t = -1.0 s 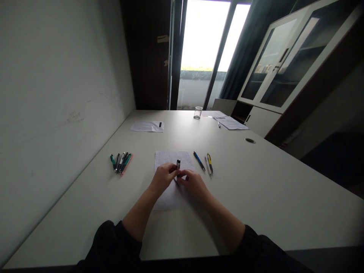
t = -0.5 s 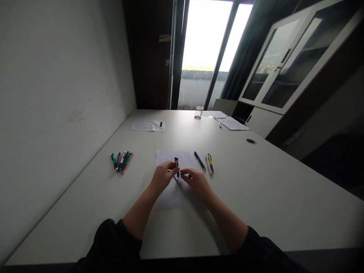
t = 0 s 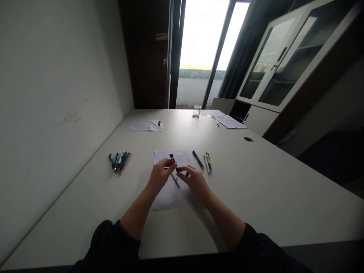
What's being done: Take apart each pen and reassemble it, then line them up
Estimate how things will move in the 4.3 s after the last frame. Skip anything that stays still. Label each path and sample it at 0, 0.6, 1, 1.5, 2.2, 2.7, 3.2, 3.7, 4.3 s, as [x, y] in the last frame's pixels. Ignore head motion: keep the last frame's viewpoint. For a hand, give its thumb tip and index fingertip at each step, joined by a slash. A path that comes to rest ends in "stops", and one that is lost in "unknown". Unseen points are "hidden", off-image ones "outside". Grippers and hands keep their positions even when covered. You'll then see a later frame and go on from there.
white pen barrel with black clip: [173, 161] [172, 161] [170, 162] [165, 159] [168, 158] [178, 164] [188, 161] [191, 175] [190, 179]
left hand: [177, 165]/[177, 165] [175, 164]/[176, 163] [173, 162]/[172, 162] [161, 157]/[156, 152] [162, 158]/[160, 157] [173, 165]/[172, 164] [166, 161]/[165, 161] [152, 167]/[152, 166] [148, 172]/[151, 171]
right hand: [178, 175]/[178, 172] [181, 173]/[181, 171] [183, 173]/[181, 172] [184, 177]/[183, 175] [183, 176]/[183, 171] [188, 168]/[186, 166] [204, 162]/[200, 161] [195, 185]/[191, 183] [205, 176]/[201, 173]

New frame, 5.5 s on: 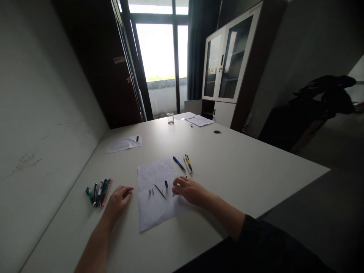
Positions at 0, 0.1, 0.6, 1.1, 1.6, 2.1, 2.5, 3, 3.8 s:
white pen barrel with black clip: [174, 191] [174, 189] [168, 178] [145, 185] [148, 188] [147, 188] [148, 187] [148, 191] [144, 189]
black pen grip sleeve: [166, 184] [166, 184] [166, 184] [167, 181] [169, 178] [159, 181] [159, 181] [155, 187] [152, 185]
left hand: [131, 193]/[134, 190] [130, 192]/[133, 190] [136, 190]/[141, 186] [144, 190]/[148, 185] [146, 192]/[150, 186] [147, 191]/[150, 187] [147, 191]/[150, 187] [150, 194]/[154, 187] [148, 191]/[150, 186]
right hand: [176, 192]/[174, 194] [176, 189]/[174, 191] [178, 168]/[179, 166] [157, 182]/[157, 175] [166, 182]/[166, 180] [163, 184]/[162, 180] [162, 184]/[161, 181] [158, 190]/[158, 187] [162, 188]/[161, 188]

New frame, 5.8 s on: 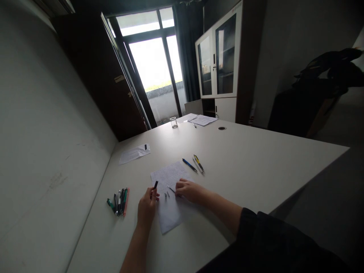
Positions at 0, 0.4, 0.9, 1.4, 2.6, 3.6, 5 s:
white pen barrel with black clip: [153, 193] [152, 192] [153, 193] [156, 192] [160, 195] [161, 194] [154, 192]
black pen grip sleeve: [156, 185] [155, 185] [155, 185] [161, 186] [165, 189] [167, 190] [159, 186]
thin pen ink refill: [173, 191] [177, 198] [176, 194] [179, 178] [171, 186] [171, 188] [164, 182]
small metal pen spring: [168, 195] [168, 195] [168, 195] [168, 195] [168, 195] [168, 195] [169, 182]
left hand: [156, 190]/[158, 191] [155, 191]/[157, 192] [156, 191]/[157, 192] [159, 193]/[161, 190] [163, 195]/[165, 192] [164, 195]/[166, 192] [157, 192]/[159, 190]
right hand: [180, 193]/[176, 198] [179, 194]/[179, 196] [180, 190]/[178, 194] [178, 177]/[179, 177] [175, 187]/[173, 182] [173, 187]/[173, 188] [170, 182]/[170, 182]

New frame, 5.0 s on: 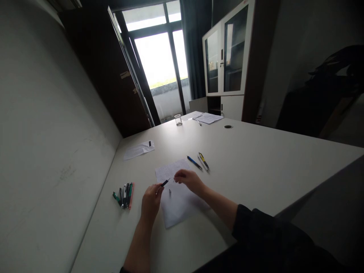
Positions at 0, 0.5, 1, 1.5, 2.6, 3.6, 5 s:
black pen grip sleeve: [164, 183] [166, 184] [168, 185] [166, 183] [167, 184] [169, 187] [170, 187]
silver pen tip cone: [170, 191] [170, 191] [170, 191] [170, 191] [173, 181] [173, 184] [175, 185]
right hand: [175, 179]/[175, 178] [176, 177]/[176, 176] [174, 180]/[174, 180] [173, 183]/[172, 181] [174, 181]/[174, 180] [174, 185]/[172, 184] [174, 185]/[178, 190]

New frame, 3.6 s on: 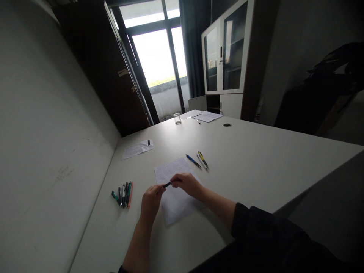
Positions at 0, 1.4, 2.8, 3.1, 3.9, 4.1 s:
white pen barrel with black clip: [162, 188] [162, 189] [171, 194] [172, 193] [187, 171] [187, 158]
black pen grip sleeve: [167, 185] [169, 186] [178, 193] [178, 191] [193, 180] [190, 170]
silver pen tip cone: [172, 183] [173, 183] hidden hidden [194, 183] [189, 174]
left hand: [164, 189]/[165, 186] [165, 190]/[167, 187] [173, 196]/[176, 192] [172, 194]/[176, 190] [162, 184]/[161, 182] [156, 181]/[157, 181]
right hand: [173, 183]/[171, 182] [173, 183]/[177, 188] [183, 193]/[188, 199] [182, 190]/[185, 199] [187, 175]/[180, 159] [185, 161]/[183, 147]

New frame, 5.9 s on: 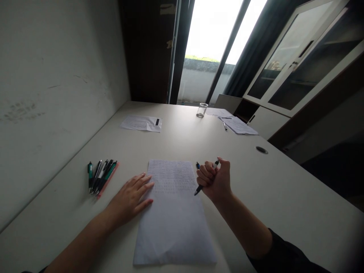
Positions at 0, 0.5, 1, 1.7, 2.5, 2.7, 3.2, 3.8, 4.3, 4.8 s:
white pen barrel with black clip: [209, 174] [206, 178] [206, 175] [209, 174] [210, 174] [210, 174] [210, 174] [209, 174] [201, 170] [200, 180]
black pen grip sleeve: [199, 189] [197, 192] [198, 189] [199, 187] [199, 185] [199, 185] [199, 185] [199, 184] [186, 172] [186, 184]
silver pen tip cone: [196, 194] [194, 198] [195, 196] [195, 193] [195, 190] [194, 190] [195, 190] [195, 188] [177, 173] [178, 187]
right hand: [216, 158]/[216, 175] [213, 159]/[215, 175] [213, 158]/[214, 174] [216, 159]/[217, 174] [218, 158]/[218, 174] [218, 160]/[219, 174] [219, 160]/[219, 174] [213, 157]/[217, 173] [204, 159]/[187, 166] [181, 181]/[182, 187]

